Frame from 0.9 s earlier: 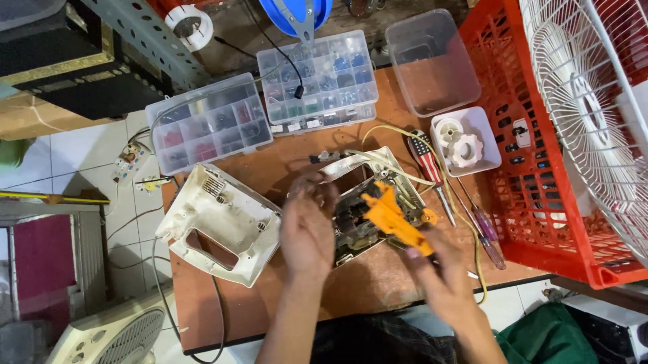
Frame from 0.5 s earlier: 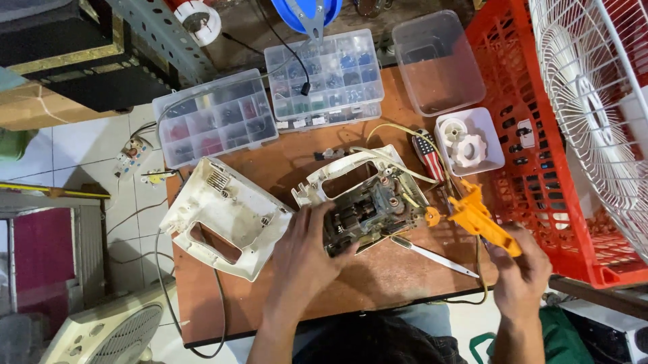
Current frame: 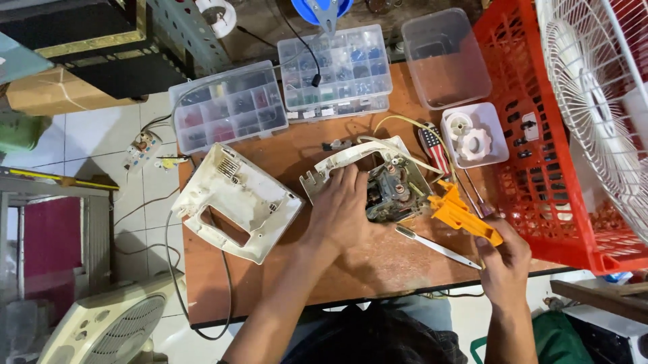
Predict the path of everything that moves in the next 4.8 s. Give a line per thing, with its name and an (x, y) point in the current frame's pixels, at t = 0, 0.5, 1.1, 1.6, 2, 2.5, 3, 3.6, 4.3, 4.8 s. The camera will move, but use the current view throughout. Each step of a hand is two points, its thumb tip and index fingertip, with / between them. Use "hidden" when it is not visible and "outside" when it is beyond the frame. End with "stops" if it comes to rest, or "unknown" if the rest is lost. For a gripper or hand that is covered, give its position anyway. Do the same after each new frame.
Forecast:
orange plastic mixer part: (461, 214) (460, 222) (473, 230) (475, 220) (462, 230) (477, 250) (449, 248) (414, 248) (457, 259) (456, 223)
metal mixer motor assembly: (385, 194) (382, 185) (356, 179) (354, 222) (356, 245) (325, 235) (312, 230) (315, 190) (342, 204) (316, 212)
left hand: (395, 233)/(361, 176) (385, 215)/(365, 166) (356, 180)/(359, 159) (338, 220)/(356, 195) (340, 255)/(367, 224) (288, 247)/(307, 234) (310, 222)/(316, 221) (299, 170)/(338, 156) (329, 185)/(341, 188) (307, 183)/(348, 175)
right hand: (481, 240)/(472, 231) (484, 247)/(474, 241) (493, 260)/(487, 243) (488, 247)/(497, 222) (493, 229)/(486, 236) (486, 236)/(483, 207) (467, 230)/(456, 223) (432, 230)/(425, 229) (455, 208)/(452, 233) (423, 176)/(425, 201)

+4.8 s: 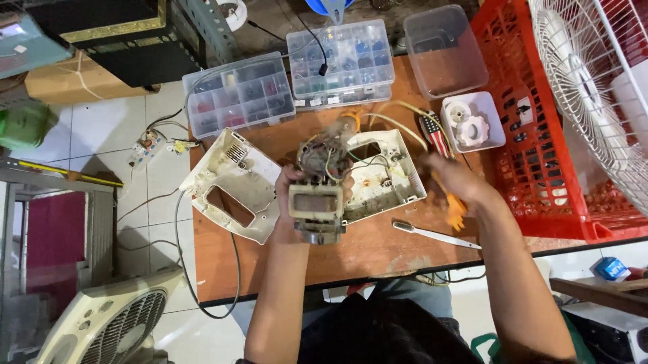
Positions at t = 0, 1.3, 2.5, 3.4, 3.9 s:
orange plastic mixer part: (453, 205) (440, 180) (436, 214) (439, 211) (438, 225)
metal mixer motor assembly: (319, 190) (327, 215) (324, 219) (333, 222) (336, 227)
white mixer housing half with cord: (377, 176) (391, 128) (370, 164) (368, 171) (363, 173)
left hand: (311, 165)/(349, 158) (323, 195)/(342, 191) (307, 211)/(326, 199) (328, 216)/(326, 202) (339, 218)/(323, 198)
right hand: (421, 160)/(422, 185) (447, 142)/(447, 143) (423, 193)/(429, 194) (422, 192)/(429, 181) (414, 201)/(424, 182)

